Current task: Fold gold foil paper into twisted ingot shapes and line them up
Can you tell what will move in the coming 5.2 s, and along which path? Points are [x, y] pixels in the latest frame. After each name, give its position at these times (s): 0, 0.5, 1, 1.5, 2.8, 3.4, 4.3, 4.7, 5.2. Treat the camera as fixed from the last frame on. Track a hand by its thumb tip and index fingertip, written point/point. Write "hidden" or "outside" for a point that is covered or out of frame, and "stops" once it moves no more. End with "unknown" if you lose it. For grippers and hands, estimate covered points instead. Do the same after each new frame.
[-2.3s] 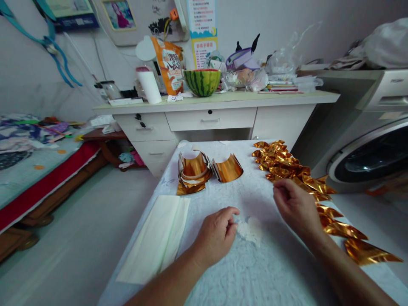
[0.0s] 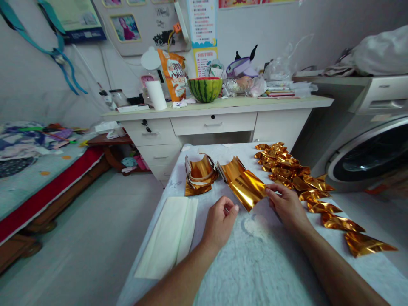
gold foil paper sheet: [248, 190] [246, 193] [244, 200] [248, 206] [246, 216] [246, 213] stops
left hand: [236, 206]/[234, 211] [235, 205]/[230, 207] [228, 200]/[221, 192] [225, 194]/[225, 194] [233, 210]/[235, 202] [233, 203]/[230, 199] [233, 209]/[230, 203] [232, 209]/[231, 211] [232, 209]/[232, 210]
right hand: [265, 188]/[265, 190] [267, 187]/[269, 188] [270, 192]/[269, 189] [269, 205]/[272, 206] [256, 210]/[259, 213] [253, 208]/[257, 207] [254, 204]/[260, 209] [255, 203]/[260, 208] [257, 201]/[261, 207]

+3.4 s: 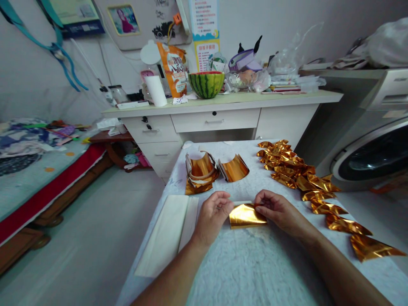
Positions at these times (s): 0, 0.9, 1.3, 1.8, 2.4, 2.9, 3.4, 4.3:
left hand: [233, 203]/[231, 198] [233, 209]/[230, 203] [233, 208]/[231, 211] [232, 209]/[232, 210] [231, 209]/[232, 211] [232, 209]/[232, 212] [231, 209]/[232, 212] [226, 213]/[229, 216]
right hand: [254, 209]/[258, 208] [255, 205]/[261, 209] [257, 203]/[261, 208] [258, 201]/[262, 208] [258, 202]/[261, 207] [258, 201]/[261, 207] [257, 202]/[261, 208] [255, 206]/[254, 211]

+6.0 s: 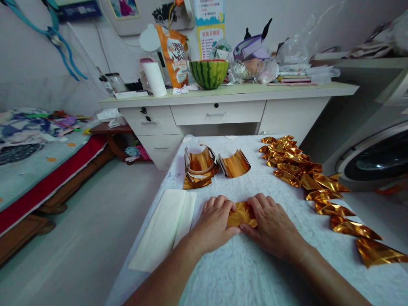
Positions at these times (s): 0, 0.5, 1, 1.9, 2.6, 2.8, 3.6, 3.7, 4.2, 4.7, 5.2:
left hand: [238, 230]/[236, 214] [233, 231]/[236, 213] [232, 231]/[236, 214] [237, 238]/[237, 223] [237, 227]/[239, 230] [238, 223]/[240, 229] [235, 220]/[233, 225] [234, 219]/[232, 224] stops
right hand: [242, 223]/[248, 211] [245, 224]/[247, 211] [263, 220]/[255, 194] [258, 226]/[253, 223] [258, 220]/[256, 224] [258, 216]/[255, 223] [258, 212]/[260, 219] stops

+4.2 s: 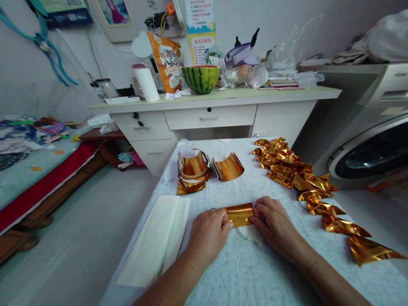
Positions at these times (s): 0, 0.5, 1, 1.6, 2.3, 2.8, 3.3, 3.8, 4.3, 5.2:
left hand: [228, 223]/[225, 227] [228, 223]/[225, 227] [227, 221]/[226, 226] [227, 223]/[226, 224] [223, 224]/[227, 225] [224, 226]/[227, 226] [227, 225]/[226, 225] [224, 227]/[224, 227] [222, 227]/[224, 227] [216, 227]/[226, 229]
right hand: [252, 216]/[257, 220] [252, 215]/[256, 221] [252, 214]/[256, 220] [253, 215]/[256, 218] [242, 221]/[245, 224] [232, 223]/[243, 220] [237, 221]/[243, 219] [246, 220]/[248, 213] [259, 216]/[257, 208] [248, 226]/[245, 229]

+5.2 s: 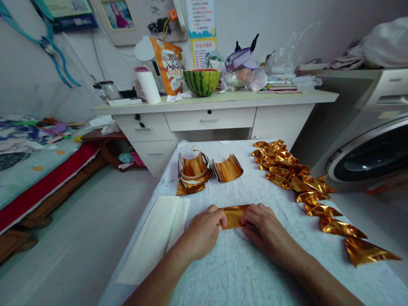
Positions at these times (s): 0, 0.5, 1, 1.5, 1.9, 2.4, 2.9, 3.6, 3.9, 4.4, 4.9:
gold foil paper sheet: [235, 217] [235, 217] [235, 216] [236, 217] [236, 219] [238, 215] [243, 205] [239, 203] [235, 202] [235, 204] [238, 216]
left hand: [215, 227]/[224, 229] [222, 230]/[224, 225] [226, 228]/[227, 228] [222, 222]/[222, 212] [225, 225]/[225, 218] [224, 217]/[223, 219] [221, 209]/[216, 197] [242, 223]/[240, 216] [239, 218]/[239, 210] [232, 216]/[231, 205] [223, 212]/[218, 197]
right hand: [246, 227]/[243, 230] [248, 225]/[245, 229] [248, 225]/[244, 225] [251, 216]/[250, 202] [253, 219]/[251, 218] [252, 218]/[251, 217] [258, 208]/[259, 209] [257, 212]/[254, 213] [248, 219]/[244, 219] [247, 227]/[237, 217] [254, 205]/[259, 204]

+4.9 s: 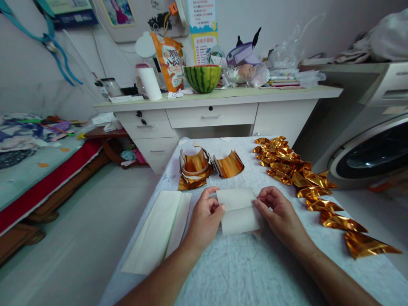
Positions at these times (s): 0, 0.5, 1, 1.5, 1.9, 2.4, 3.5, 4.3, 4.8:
gold foil paper sheet: [238, 210] [238, 216] [241, 219] [241, 220] [241, 220] [241, 221] [239, 219] [234, 215] [234, 214]
left hand: [224, 206]/[220, 191] [221, 216]/[225, 216] [226, 220]/[242, 219] [231, 228]/[244, 220] [233, 229]/[244, 219] [233, 230]/[244, 219] [231, 228]/[239, 219] [222, 207]/[229, 208] [224, 220]/[223, 223]
right hand: [254, 200]/[260, 199] [253, 210]/[249, 210] [252, 210]/[247, 212] [253, 235]/[242, 214] [261, 240]/[240, 218] [265, 241]/[239, 217] [255, 233]/[244, 226] [243, 218]/[242, 226] [242, 213]/[243, 220]

